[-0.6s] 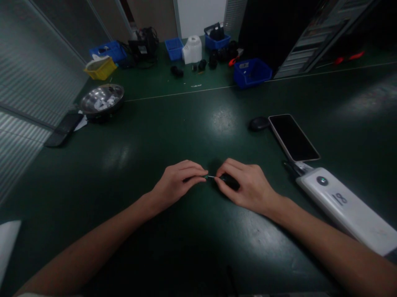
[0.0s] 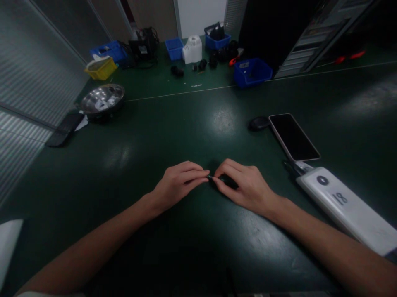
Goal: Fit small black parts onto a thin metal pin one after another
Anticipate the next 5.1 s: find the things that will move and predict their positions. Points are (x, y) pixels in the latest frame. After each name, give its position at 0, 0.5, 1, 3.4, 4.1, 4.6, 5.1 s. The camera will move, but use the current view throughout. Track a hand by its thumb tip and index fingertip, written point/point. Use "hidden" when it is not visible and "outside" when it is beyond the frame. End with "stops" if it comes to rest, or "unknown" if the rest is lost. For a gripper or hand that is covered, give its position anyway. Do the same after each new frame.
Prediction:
black-handled tool with thin metal pin: (225, 181) (225, 177) (230, 172) (231, 171) (229, 173) (228, 175) (228, 177)
small black and green part: (203, 177) (197, 170) (208, 173) (60, 160) (204, 169) (204, 172) (204, 174)
left hand: (204, 181)/(212, 174) (198, 178)/(212, 167) (205, 186)/(214, 180) (65, 160)/(59, 165) (204, 174)/(206, 172) (203, 175)/(210, 169) (203, 177)/(210, 171)
right hand: (217, 181)/(216, 179) (219, 176)/(219, 175) (222, 170)/(223, 171) (224, 169)/(224, 170) (222, 172)/(223, 171) (220, 174)/(221, 173) (219, 177)/(220, 175)

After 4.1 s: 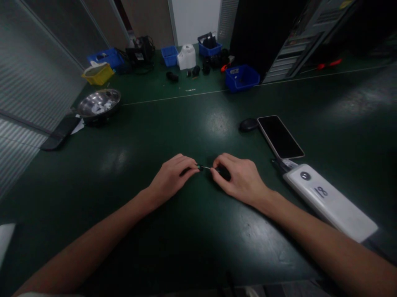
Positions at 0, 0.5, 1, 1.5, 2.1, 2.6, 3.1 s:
left hand: (198, 172)/(199, 171) (197, 174)/(202, 168) (196, 175)/(202, 170) (197, 177)/(204, 172) (198, 177)/(207, 168) (189, 174)/(204, 162) (198, 177)/(206, 168)

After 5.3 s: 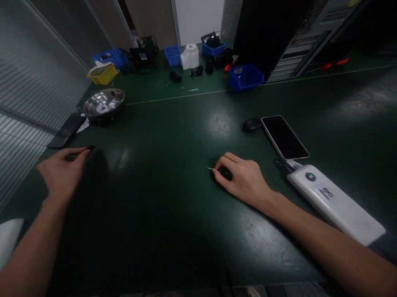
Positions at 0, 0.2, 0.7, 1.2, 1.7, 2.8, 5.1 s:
small black and green part: hidden (165, 155) (199, 169) (200, 171) (199, 171) (195, 167) hidden

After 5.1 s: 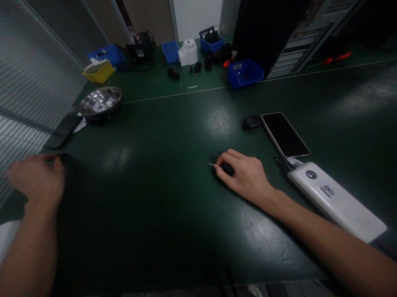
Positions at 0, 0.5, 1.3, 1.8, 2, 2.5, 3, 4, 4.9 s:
small black and green part: hidden (59, 156) (62, 157) (83, 149) (151, 150) (198, 165) (196, 169) (199, 169) (201, 169)
right hand: (218, 166)/(220, 167) (217, 166)/(219, 167) (217, 167)/(219, 167) (217, 167)/(219, 168) (217, 167)/(219, 168) (215, 170)/(216, 169) (212, 173)/(214, 173) (214, 170)/(215, 169) (216, 168)/(218, 168)

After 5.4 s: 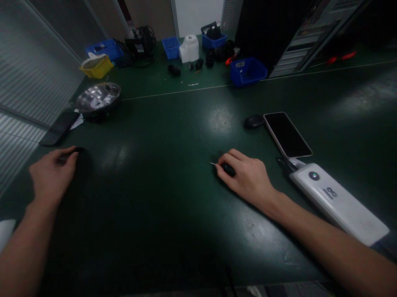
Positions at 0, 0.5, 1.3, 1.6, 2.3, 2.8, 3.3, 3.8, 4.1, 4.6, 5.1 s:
black-handled tool with thin metal pin: (226, 168) (218, 158) (208, 154) (206, 155) (187, 172) (193, 174) (194, 175) (191, 177) (190, 180) (193, 172) (195, 170)
small black and green part: (78, 149) (65, 153) (59, 152) (60, 152) (167, 172) (171, 171) (170, 172) (171, 175) (171, 177) (170, 171) (173, 169)
left hand: (83, 155)/(79, 149) (62, 157)/(62, 151) (64, 157)/(63, 150) (65, 157)/(63, 150) (164, 178)/(169, 175) (171, 178)/(174, 175) (170, 176)/(176, 170) (171, 178)/(178, 172) (172, 180)/(179, 173) (170, 178)/(181, 164) (170, 178)/(178, 172)
right hand: (219, 166)/(221, 166) (210, 156)/(212, 156) (201, 154)/(204, 153) (199, 155)/(202, 154) (179, 172)/(182, 172) (185, 174)/(188, 173) (186, 175)/(190, 175) (183, 178)/(186, 177) (182, 180)/(185, 180) (185, 172)/(188, 171) (188, 168)/(193, 169)

